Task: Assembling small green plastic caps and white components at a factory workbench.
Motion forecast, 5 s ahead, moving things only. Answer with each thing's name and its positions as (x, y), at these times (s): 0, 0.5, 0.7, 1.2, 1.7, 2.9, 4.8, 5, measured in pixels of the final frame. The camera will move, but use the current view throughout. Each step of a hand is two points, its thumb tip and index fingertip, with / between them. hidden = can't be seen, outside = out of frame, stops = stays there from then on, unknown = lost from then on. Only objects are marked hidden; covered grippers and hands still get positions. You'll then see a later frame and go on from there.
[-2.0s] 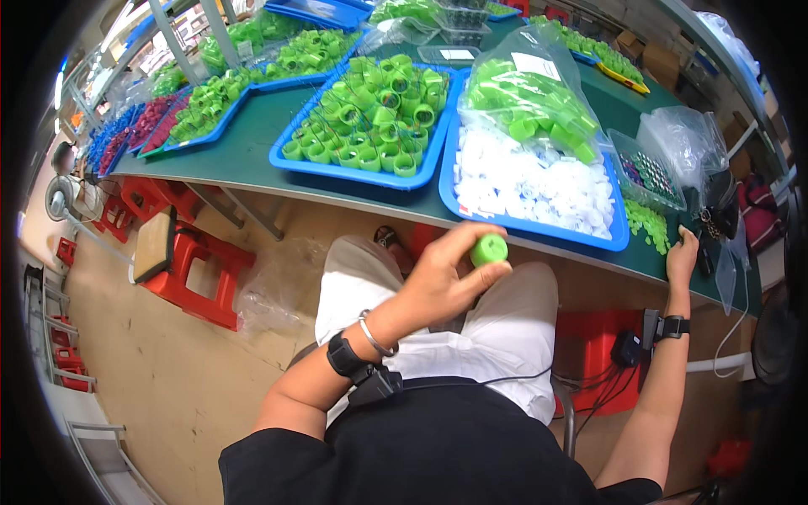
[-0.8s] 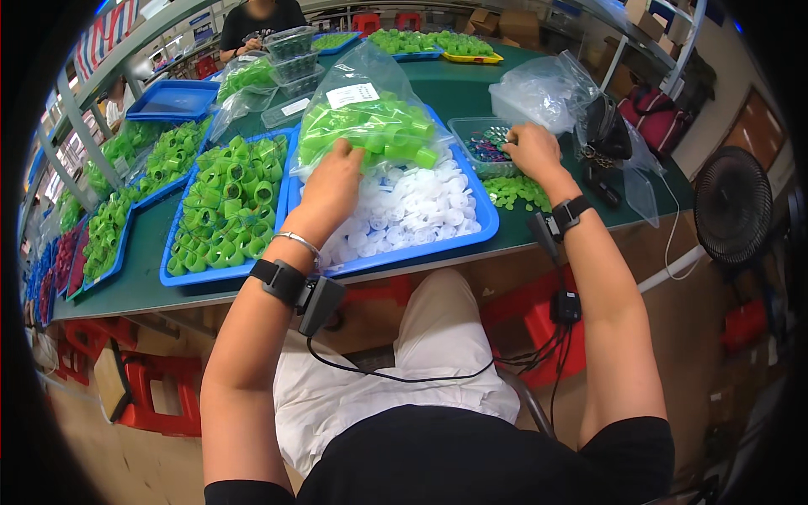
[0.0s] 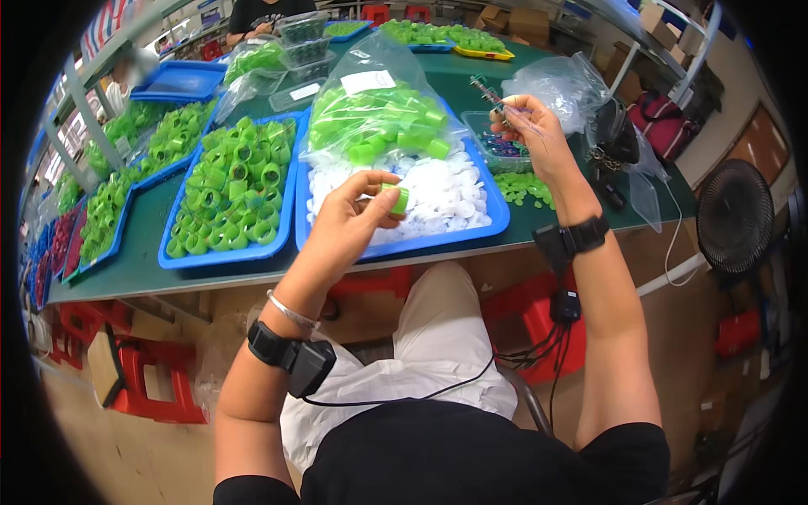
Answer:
green plastic cap: (395, 198) (400, 298) (397, 287) (370, 230) (347, 179) stops
strip of wired circuit boards: (490, 96) (424, 295) (436, 282) (464, 261) (475, 286) (450, 304) stops
white plastic disc: hidden hidden hidden hidden (422, 264) (428, 302) stops
left hand: (395, 192)/(399, 183) (410, 314)/(403, 282) (407, 301)/(397, 268) (402, 199)/(406, 182) (416, 261)/(425, 249) (411, 297)/(431, 293) (423, 307)/(431, 298) (426, 308)/(434, 300)
right hand: (507, 110)/(501, 109) (434, 303)/(418, 282) (444, 302)/(434, 288) (470, 283)/(455, 265) (479, 294)/(458, 277) (453, 309)/(446, 286) (449, 311)/(442, 295) (448, 312)/(441, 296)

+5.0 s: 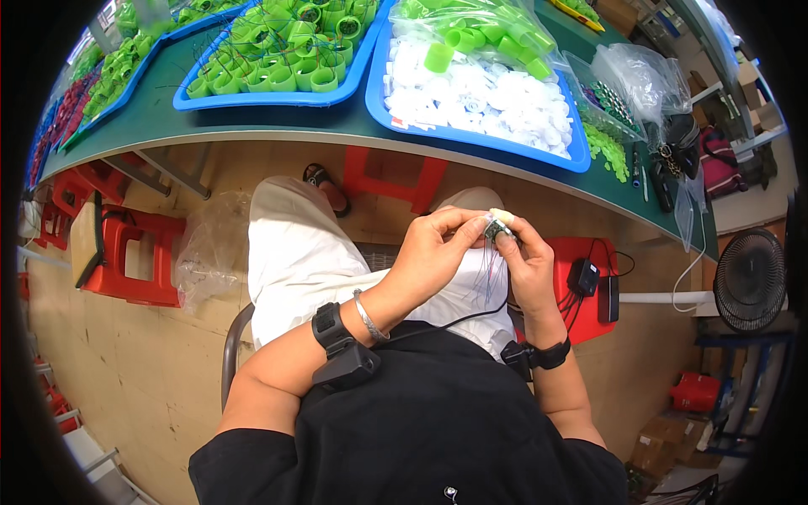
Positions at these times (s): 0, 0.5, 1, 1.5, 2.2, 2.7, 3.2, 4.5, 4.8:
strip of wired circuit boards: (496, 230) (497, 235) (499, 242) (515, 247) (528, 210) (533, 216) (513, 214) (509, 222) (507, 222)
white plastic disc: (487, 220) (482, 230) (487, 238) (498, 234) (457, 132) (427, 70) stops
left hand: (482, 223)/(489, 218) (487, 238)/(489, 227) (485, 247)/(492, 233) (499, 240)/(506, 231) (478, 93)/(489, 75) (512, 126)/(511, 109) (496, 216)/(501, 194) (499, 220)/(504, 209) (496, 223)/(501, 212)
right hand: (496, 237)/(493, 218) (496, 238)/(495, 219) (496, 240)/(502, 218) (512, 246)/(519, 224) (533, 216)/(537, 183) (534, 221)/(534, 196) (518, 220)/(520, 202) (513, 225)/(519, 211) (512, 226)/(516, 212)

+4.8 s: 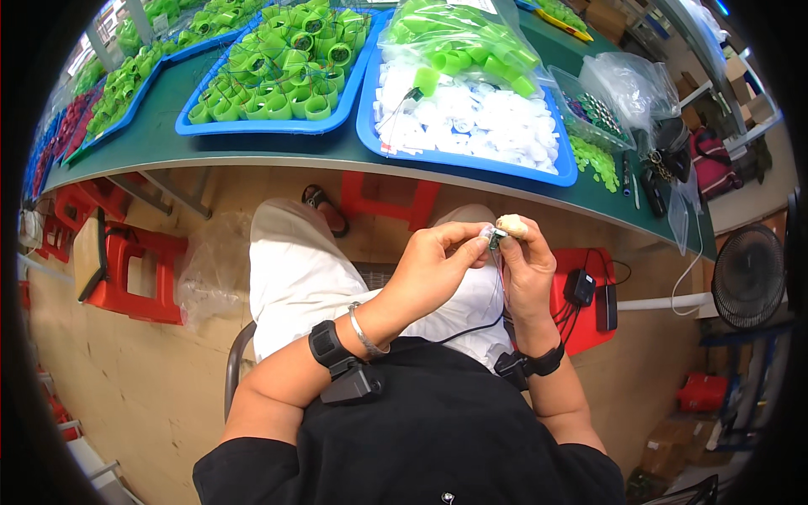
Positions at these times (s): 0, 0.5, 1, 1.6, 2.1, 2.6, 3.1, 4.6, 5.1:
strip of wired circuit boards: (496, 239) (499, 239) (496, 239) (498, 248) (515, 259) (522, 227) (527, 233) (504, 240) (499, 240)
left hand: (485, 240)/(490, 229) (484, 237)/(491, 231) (484, 237)/(491, 230) (477, 244)/(484, 232) (485, 238)/(495, 237) (432, 97)/(441, 79) (486, 134)/(489, 130) (486, 240)/(487, 227) (488, 238)/(493, 224)
right hand: (502, 242)/(505, 228) (503, 242)/(506, 227) (501, 240)/(505, 229) (484, 253)/(498, 235) (509, 264)/(516, 244) (524, 230)/(519, 205) (526, 237)/(526, 217) (509, 242)/(512, 228) (505, 242)/(511, 229)

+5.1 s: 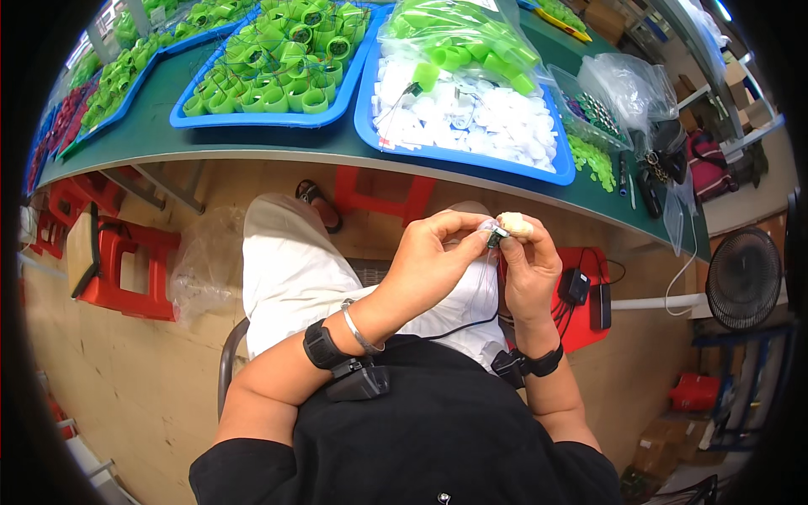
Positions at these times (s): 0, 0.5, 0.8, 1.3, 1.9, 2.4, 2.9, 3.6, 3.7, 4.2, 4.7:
strip of wired circuit boards: (496, 237) (493, 237) (494, 235) (489, 237) (518, 229) (524, 229) (534, 229) (512, 235) (511, 234) (505, 229) (504, 231)
white plastic disc: (487, 227) (487, 227) (487, 228) (478, 227) (448, 107) stops
white plastic disc: hidden hidden hidden hidden hidden hidden (514, 193) (506, 230) (500, 223) stops
left hand: (485, 235)/(491, 221) (482, 234)/(489, 224) (480, 236)/(487, 227) (481, 233)/(485, 224) (455, 108)/(461, 85) (486, 132)/(483, 131) (503, 183)/(510, 177) (499, 231)/(505, 220) (495, 228)/(502, 218) (493, 225)/(500, 217) (495, 238)/(500, 227)
right hand: (503, 240)/(508, 227) (502, 238)/(508, 227) (502, 238)/(506, 225) (494, 242)/(499, 230) (524, 235)/(525, 213) (529, 232)/(530, 211) (536, 231)/(540, 213) (518, 237)/(521, 221) (517, 238)/(520, 222) stops

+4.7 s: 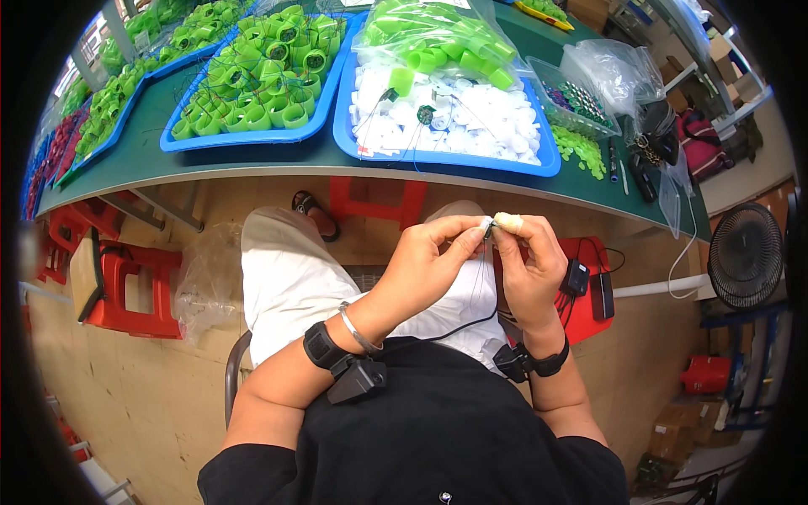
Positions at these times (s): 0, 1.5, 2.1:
green plastic cap: (400, 81) hidden (467, 235)
strip of wired circuit boards: (490, 227) (514, 210) (495, 227)
white plastic disc: (485, 223) (514, 209) (495, 226)
left hand: (481, 235)/(486, 224) (413, 75)/(403, 67) (478, 253)/(485, 203)
right hand: (498, 230)/(504, 223) (533, 218)/(523, 208) (514, 232)/(503, 215)

